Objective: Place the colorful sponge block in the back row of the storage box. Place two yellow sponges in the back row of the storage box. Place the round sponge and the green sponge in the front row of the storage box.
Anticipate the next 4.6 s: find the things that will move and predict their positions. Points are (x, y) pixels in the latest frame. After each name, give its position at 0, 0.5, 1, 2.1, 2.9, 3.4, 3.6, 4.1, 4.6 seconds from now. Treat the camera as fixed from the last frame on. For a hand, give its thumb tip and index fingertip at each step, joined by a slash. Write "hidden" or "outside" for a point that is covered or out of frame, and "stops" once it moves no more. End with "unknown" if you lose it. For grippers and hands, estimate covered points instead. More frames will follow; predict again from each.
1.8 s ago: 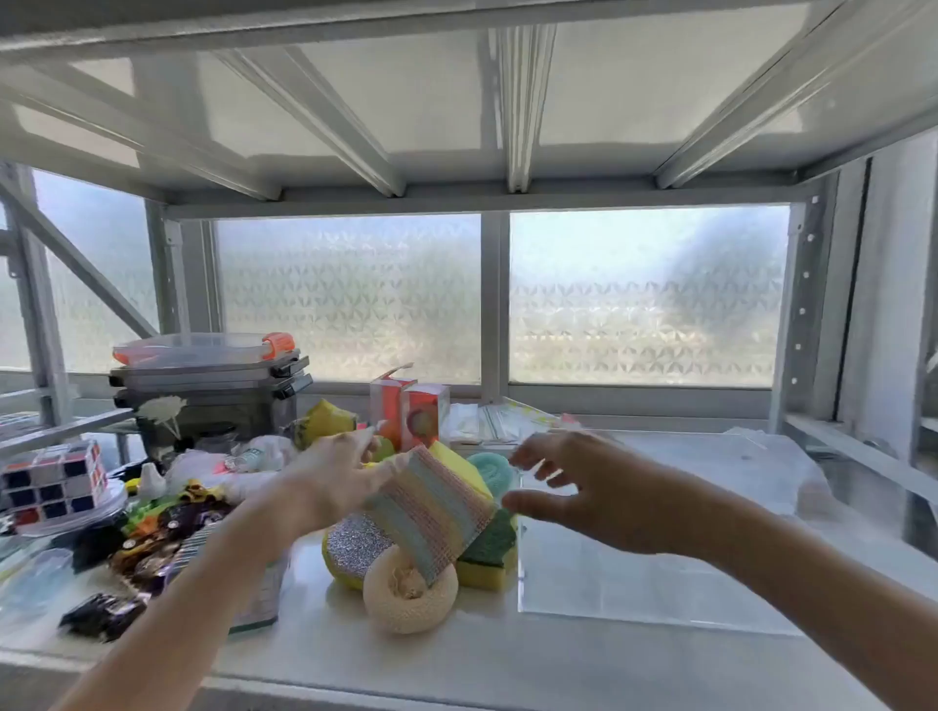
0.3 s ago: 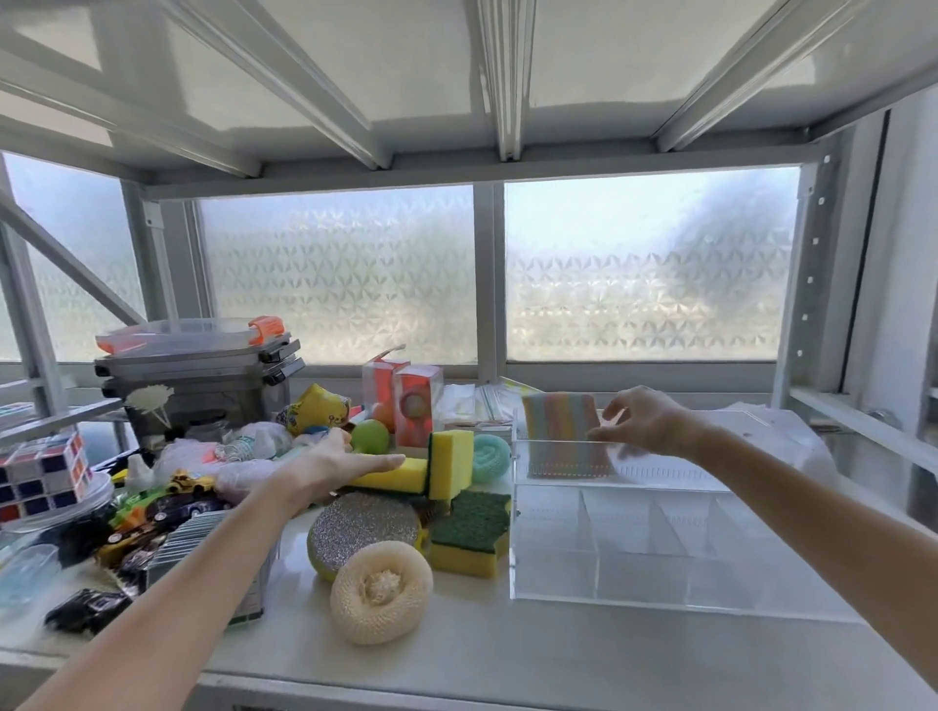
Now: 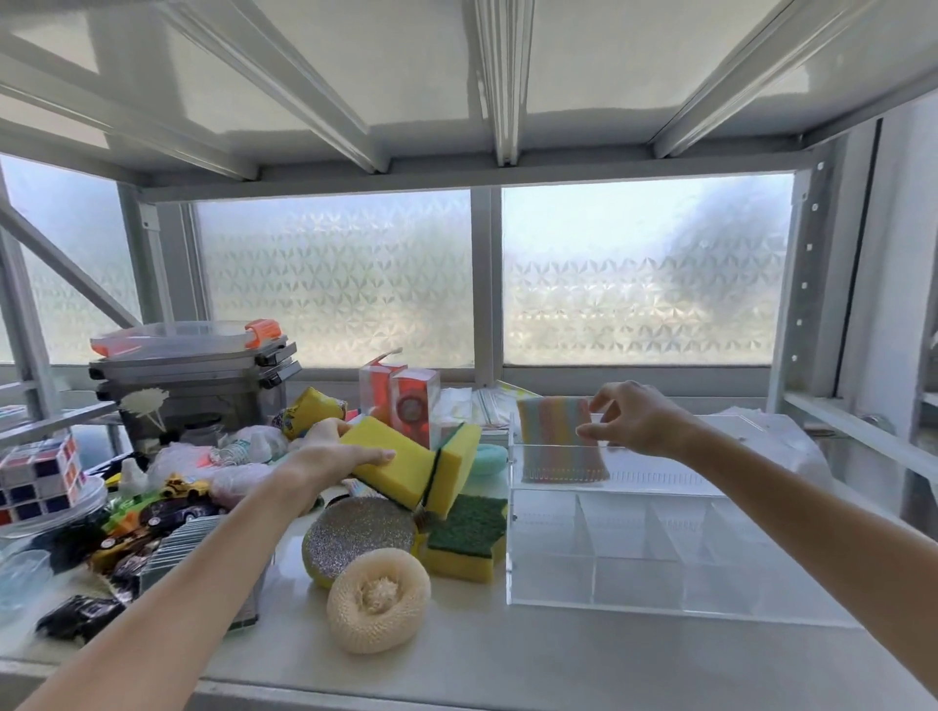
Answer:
yellow rectangular sponge: (388, 460) (388, 444) (360, 426) (660, 410) (679, 416) stops
yellow rectangular sponge with green backing: (453, 469) (453, 469) (453, 469) (763, 376) (735, 416) stops
round silver and yellow sponge: (358, 540) (358, 540) (358, 540) (358, 540) (358, 540) (340, 546) (341, 552) (371, 431) (652, 492)
wavy green and yellow sponge: (466, 537) (466, 537) (466, 537) (466, 537) (463, 538) (462, 538) (458, 544) (479, 470) (780, 481)
left hand: (395, 452)/(357, 433) (384, 426)/(371, 397) (365, 400)/(353, 372) (649, 385)/(639, 369) (655, 397)/(642, 364) (368, 538)/(333, 524) (365, 568)/(342, 521) (387, 426)/(377, 410) (666, 466)/(640, 427)
right hand: (578, 431)/(589, 411) (577, 438)/(589, 415) (554, 419)/(563, 400) (765, 350)/(747, 336) (720, 391)/(697, 352) (464, 577)/(451, 496) (462, 580)/(448, 497) (458, 468)/(446, 409) (740, 452)/(742, 414)

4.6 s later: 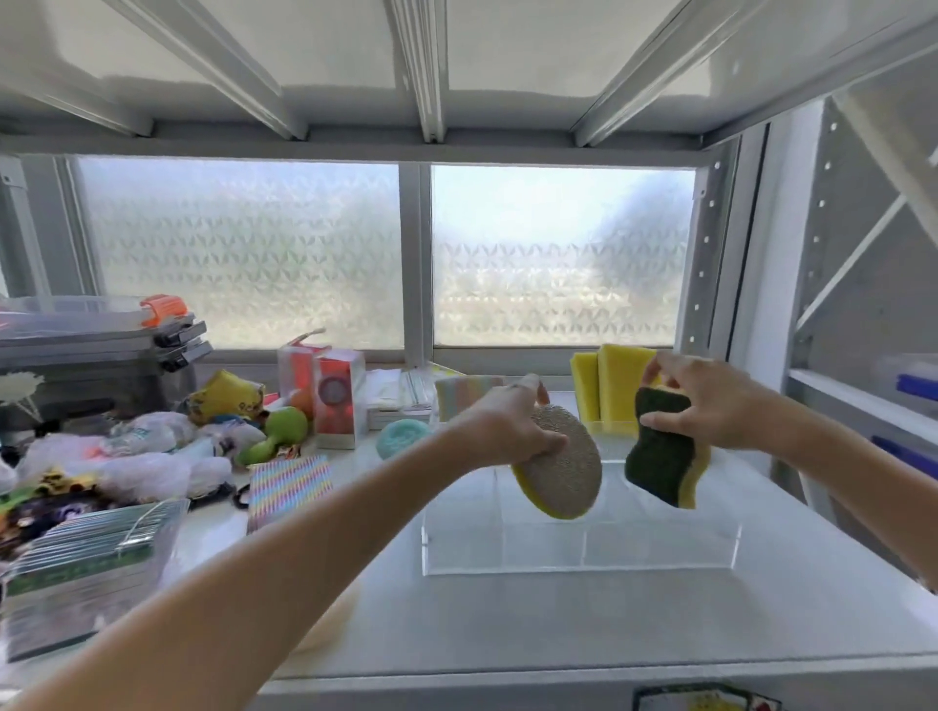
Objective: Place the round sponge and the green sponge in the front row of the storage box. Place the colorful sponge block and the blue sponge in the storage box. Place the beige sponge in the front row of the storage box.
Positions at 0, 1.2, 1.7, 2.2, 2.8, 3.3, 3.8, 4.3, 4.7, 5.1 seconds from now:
rainbow diagonal-striped sponge block: (289, 491) (289, 491) (289, 491) (296, 492) (315, 348) (446, 441) (500, 325) (535, 395) (538, 404) (538, 404)
round silver and yellow sponge: (557, 462) hidden (600, 486) stops
wavy green and yellow sponge: (667, 447) (675, 482) (689, 486) stops
light blue mesh scrubber: (402, 441) (402, 441) (402, 441) (424, 403) (457, 344) (537, 479) (536, 505) stops
beige mesh scrubber: (328, 616) (328, 616) (328, 616) (328, 616) (328, 616) (328, 616) (328, 616) (328, 616) (306, 603) (396, 454)
right hand: (636, 423)/(640, 389) (650, 459)/(672, 439) (557, 362)/(570, 347) (400, 462)/(391, 429) (457, 350)/(455, 318) (520, 468)/(519, 438) (516, 482)/(508, 468) (517, 479)/(513, 465) (328, 625)/(305, 553) (410, 453)/(388, 447)

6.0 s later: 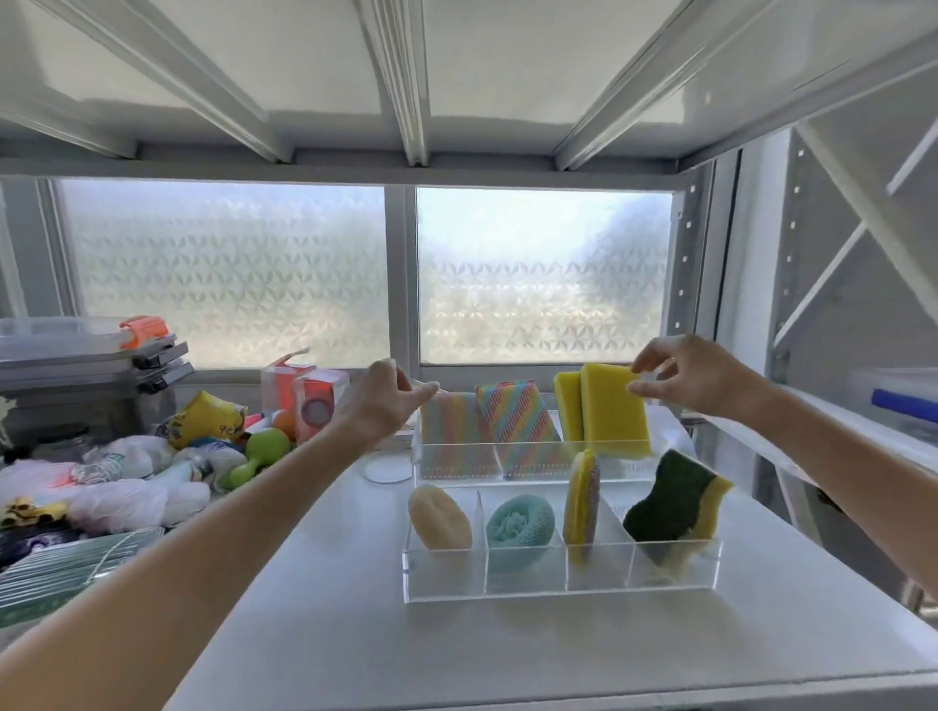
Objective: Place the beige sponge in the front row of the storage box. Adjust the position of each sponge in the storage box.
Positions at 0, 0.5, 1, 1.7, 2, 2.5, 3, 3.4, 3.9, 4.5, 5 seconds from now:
pastel striped sponge block: (456, 435) (460, 417) (495, 424) (467, 437) (471, 434) (459, 436) hidden hidden hidden hidden hidden
rainbow diagonal-striped sponge block: (520, 430) (520, 430) (530, 420) (469, 425) (469, 422) (459, 426) stops
yellow rectangular sponge: (573, 413) (569, 408) (569, 403) (571, 396) (571, 396) (571, 396) (585, 398) (586, 404) (581, 408) (591, 411) (591, 411)
left hand: (442, 382)/(411, 399) (462, 401)/(451, 376) (525, 368)/(519, 389) (469, 415)/(476, 389) (466, 399)/(469, 385) (455, 409)/(453, 392) (572, 404)/(575, 387) (576, 398)/(577, 375) (571, 395)/(568, 366) (528, 464)/(530, 461) (534, 533)/(540, 495)
right hand: (624, 392)/(634, 371) (575, 415)/(591, 367) (575, 416)/(589, 365) (526, 391)/(541, 345) (484, 411)/(486, 398) (473, 425)/(477, 389) (578, 396)/(617, 372) (568, 407)/(599, 368) (567, 406)/(599, 358) (579, 483)/(588, 461) (589, 493)/(575, 452)

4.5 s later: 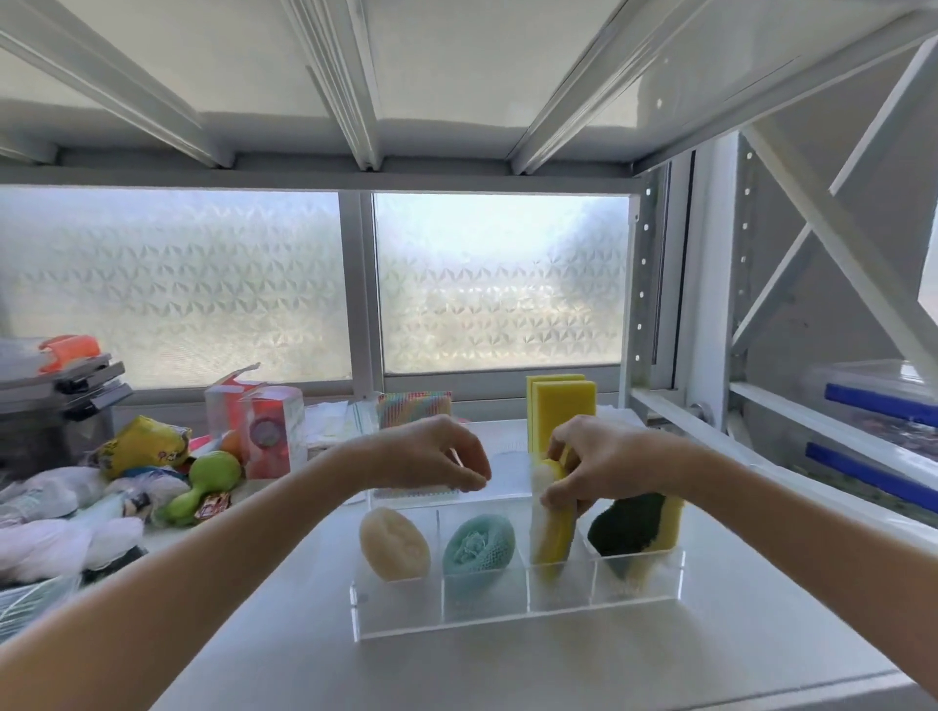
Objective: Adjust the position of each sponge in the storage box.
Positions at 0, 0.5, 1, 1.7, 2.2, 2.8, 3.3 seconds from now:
left hand: (484, 482)/(488, 478) (492, 556)/(500, 513) (496, 516)/(485, 501) (481, 522)/(480, 506) (437, 505)/(429, 493) (407, 554)/(404, 521) (408, 546)/(400, 508)
right hand: (537, 501)/(548, 475) (548, 509)/(534, 466) (627, 497)/(645, 469) (618, 483)/(628, 469) (620, 456)/(638, 452) (622, 479)/(634, 466) (627, 486)/(637, 467)

